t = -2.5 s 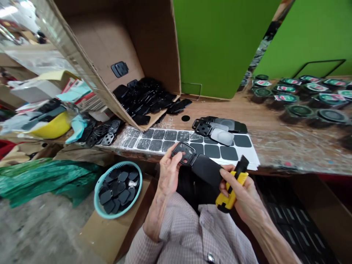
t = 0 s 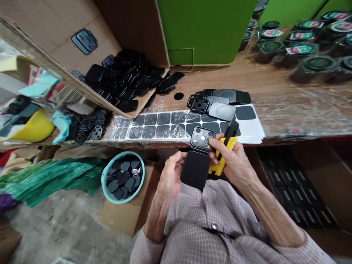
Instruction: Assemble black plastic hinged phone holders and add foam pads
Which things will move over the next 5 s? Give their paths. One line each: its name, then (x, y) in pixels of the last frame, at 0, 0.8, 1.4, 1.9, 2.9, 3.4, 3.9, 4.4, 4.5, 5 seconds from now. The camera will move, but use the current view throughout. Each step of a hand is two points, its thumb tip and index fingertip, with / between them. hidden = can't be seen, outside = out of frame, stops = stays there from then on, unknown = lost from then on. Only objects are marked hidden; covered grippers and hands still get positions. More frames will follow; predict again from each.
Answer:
yellow utility knife: (224, 150) (221, 171) (224, 172) (228, 171) (239, 91) (228, 136) (219, 171) (245, 174) (244, 174) (256, 172)
black hinged phone holder: (199, 158) (191, 146) (189, 150) (191, 149) (214, 101) stops
black hinged phone holder: hidden hidden hidden hidden (166, 78) (206, 118) (195, 147) (213, 158) (215, 157) (213, 164)
left hand: (182, 150)/(191, 156) (176, 145)/(187, 146) (175, 138)/(183, 135) (174, 130)/(176, 122) (168, 80)/(171, 80) (194, 128)/(209, 114) (199, 141)/(194, 129) (208, 160)/(209, 148) (211, 162)/(205, 145) (191, 161)/(197, 164)
right hand: (208, 137)/(215, 139) (205, 159)/(206, 160) (205, 161)/(205, 164) (209, 160)/(209, 161) (232, 93)/(234, 96) (215, 116)/(211, 129) (212, 163)/(200, 146) (234, 167)/(222, 162) (234, 167)/(223, 163) (241, 157)/(238, 157)

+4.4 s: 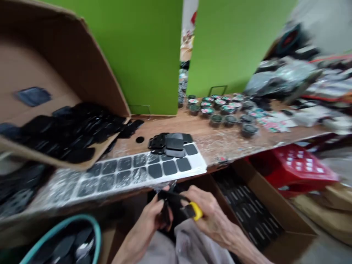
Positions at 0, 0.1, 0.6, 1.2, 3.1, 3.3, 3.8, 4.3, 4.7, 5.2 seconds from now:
yellow utility knife: (195, 211) (194, 211) (202, 206) (196, 216) (179, 213) (179, 216) (179, 213) (191, 218) (195, 143) (181, 129)
black hinged phone holder: (171, 202) (173, 199) (173, 208) (167, 210) (148, 219) (151, 218) (145, 226) (160, 211) (173, 142) (169, 136)
left hand: (167, 205)/(169, 190) (170, 206)/(165, 188) (151, 212)/(159, 213) (134, 212)/(143, 196) (142, 220)/(145, 205) (144, 230)/(147, 209) (146, 232)/(152, 221) (129, 200)/(135, 193) (134, 134)/(135, 132) (130, 127)/(131, 124)
right hand: (187, 207)/(177, 205) (187, 206)/(178, 205) (188, 195)/(190, 194) (184, 201)/(187, 202) (170, 222)/(154, 212) (172, 225)/(155, 212) (166, 216)/(168, 217) (171, 204)/(176, 201) (179, 137)/(189, 144) (175, 131)/(181, 132)

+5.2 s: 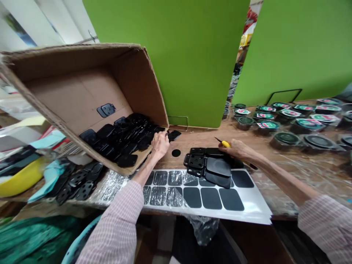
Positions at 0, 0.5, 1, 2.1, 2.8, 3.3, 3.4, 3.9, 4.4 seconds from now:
yellow utility knife: (230, 147) (225, 200) (243, 257) outside outside outside outside outside outside
black hinged phone holder: (212, 152) (209, 142) stops
black hinged phone holder: (163, 138) (190, 186) (192, 210) (210, 248) (207, 251) (207, 244) (205, 245) (194, 242) (184, 248)
left hand: (170, 138)/(171, 135) (177, 179)/(182, 176) (184, 213)/(182, 190) (196, 253)/(197, 239) (185, 250)/(192, 247) (176, 243)/(183, 220) (173, 239)/(181, 218) (179, 238)/(183, 216) (181, 249)/(184, 227)
right hand: (220, 148)/(230, 151) (202, 191)/(204, 196) (217, 236)/(211, 218) (231, 261)/(231, 256) (241, 253)/(241, 245) (239, 250)/(241, 247) (239, 252)/(242, 249) (220, 259)/(224, 261) outside

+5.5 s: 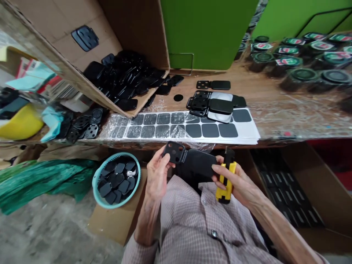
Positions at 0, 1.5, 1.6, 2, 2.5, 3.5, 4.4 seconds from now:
yellow utility knife: (226, 178) (247, 94) (251, 91) (220, 102) (227, 125) (240, 169) (230, 177)
black hinged phone holder: (190, 159) (211, 93) stops
black hinged phone holder: hidden (169, 75) (171, 73) (193, 106) (194, 142) (201, 162) (199, 154)
left hand: (172, 154)/(169, 144) (178, 78)/(175, 77) (176, 73)/(173, 76) (185, 99)/(191, 114) (191, 139)/(184, 129) (191, 164)/(192, 165) (189, 155)/(194, 164)
right hand: (212, 164)/(213, 162) (231, 86)/(231, 86) (232, 86)/(231, 86) (202, 102)/(206, 112) unknown

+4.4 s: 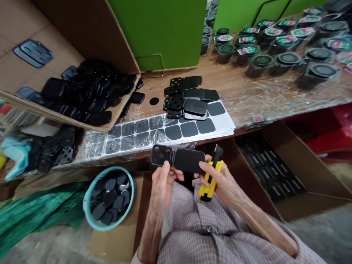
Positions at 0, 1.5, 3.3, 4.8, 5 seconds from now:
yellow utility knife: (211, 176) (214, 174) (227, 94) (215, 163) (231, 155)
black hinged phone holder: (178, 158) (182, 161) (182, 84) stops
black hinged phone holder: (137, 98) (137, 98) (142, 99) (187, 157) (189, 155)
left hand: (168, 162)/(176, 170) (152, 152)/(163, 148) (129, 97)/(134, 93) (177, 160)/(180, 157) (176, 160)/(182, 164)
right hand: (199, 161)/(201, 162) (203, 159)/(203, 161) (201, 88)/(204, 95) (201, 158)/(199, 159) (209, 146)/(211, 149)

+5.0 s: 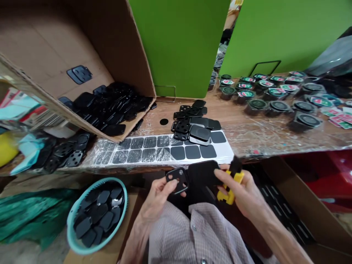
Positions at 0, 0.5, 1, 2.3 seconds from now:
yellow utility knife: (231, 183) (229, 191) (217, 200) (194, 168)
black hinged phone holder: (193, 177) (199, 179) (187, 182) (152, 195)
left hand: (180, 180)/(185, 185) (176, 176)/(181, 183) (165, 173)/(176, 164) (164, 185)/(170, 177)
right hand: (211, 172)/(213, 174) (220, 175)/(219, 174) (208, 178)/(212, 185) (190, 171)/(186, 167)

